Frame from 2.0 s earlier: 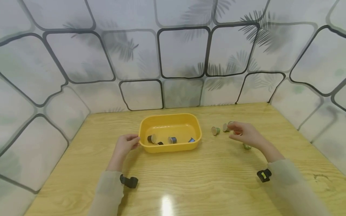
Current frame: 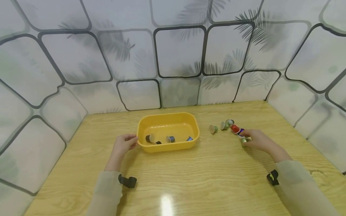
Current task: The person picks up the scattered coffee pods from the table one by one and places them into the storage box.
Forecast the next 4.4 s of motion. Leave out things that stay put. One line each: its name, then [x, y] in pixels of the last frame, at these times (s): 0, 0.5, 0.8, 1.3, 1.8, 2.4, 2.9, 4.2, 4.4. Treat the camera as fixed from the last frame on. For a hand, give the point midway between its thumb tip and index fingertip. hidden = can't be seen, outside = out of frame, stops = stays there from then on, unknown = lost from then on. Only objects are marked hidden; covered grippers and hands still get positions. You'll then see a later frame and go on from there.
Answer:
shiny green coffee pod: [244, 142] [244, 141] [244, 142] [244, 139] [244, 133] [235, 130] [221, 126] [185, 124] [177, 126]
right hand: [241, 139] [241, 142] [241, 142] [242, 139] [242, 133] [232, 130] [219, 127] [183, 126] [175, 128]

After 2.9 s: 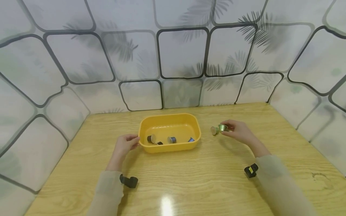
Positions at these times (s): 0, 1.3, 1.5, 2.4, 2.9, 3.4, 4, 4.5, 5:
shiny green coffee pod: [223, 128] [187, 125] [179, 127] [161, 126] [154, 124] [157, 126] [158, 129] [159, 133] [159, 134]
right hand: [220, 128] [185, 127] [177, 128] [159, 127] [153, 126] [155, 128] [156, 131] [158, 136] [158, 136]

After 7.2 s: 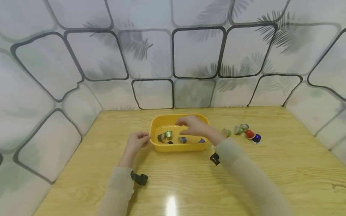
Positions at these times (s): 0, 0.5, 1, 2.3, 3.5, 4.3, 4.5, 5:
right hand: [177, 129] [190, 130] [207, 130] [221, 128] [222, 131] [225, 137] stops

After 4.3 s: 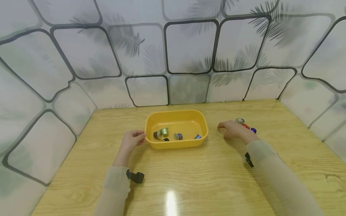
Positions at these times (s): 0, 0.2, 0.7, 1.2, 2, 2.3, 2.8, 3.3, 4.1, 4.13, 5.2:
pale green coffee pod with silver lid: [222, 130] [222, 130] [222, 130] [223, 124] [206, 117] [196, 118] [178, 116] [172, 116] [173, 125] stops
right hand: [221, 132] [221, 132] [221, 132] [220, 126] [203, 119] [192, 119] [175, 118] [169, 117] [171, 127] stops

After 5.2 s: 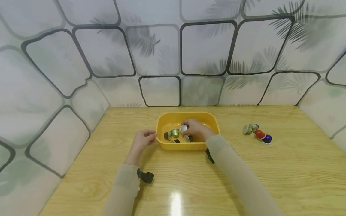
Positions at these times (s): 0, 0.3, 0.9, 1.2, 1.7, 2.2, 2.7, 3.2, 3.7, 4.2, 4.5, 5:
right hand: [181, 130] [181, 130] [182, 129] [181, 128] [182, 127] [182, 126] [182, 125] [184, 123] [185, 124] [199, 124] [211, 124] [229, 125]

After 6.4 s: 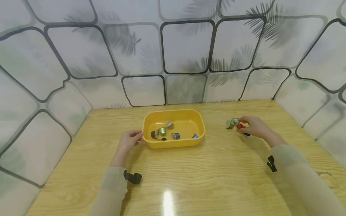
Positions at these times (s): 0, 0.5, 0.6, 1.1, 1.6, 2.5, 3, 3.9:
red coffee pod: [241, 127] [240, 126] [240, 126] [240, 127] [241, 127] [240, 124] [225, 121] [203, 118]
right hand: [238, 125] [237, 126] [237, 127] [237, 128] [237, 129] [236, 124] [222, 122] [200, 119]

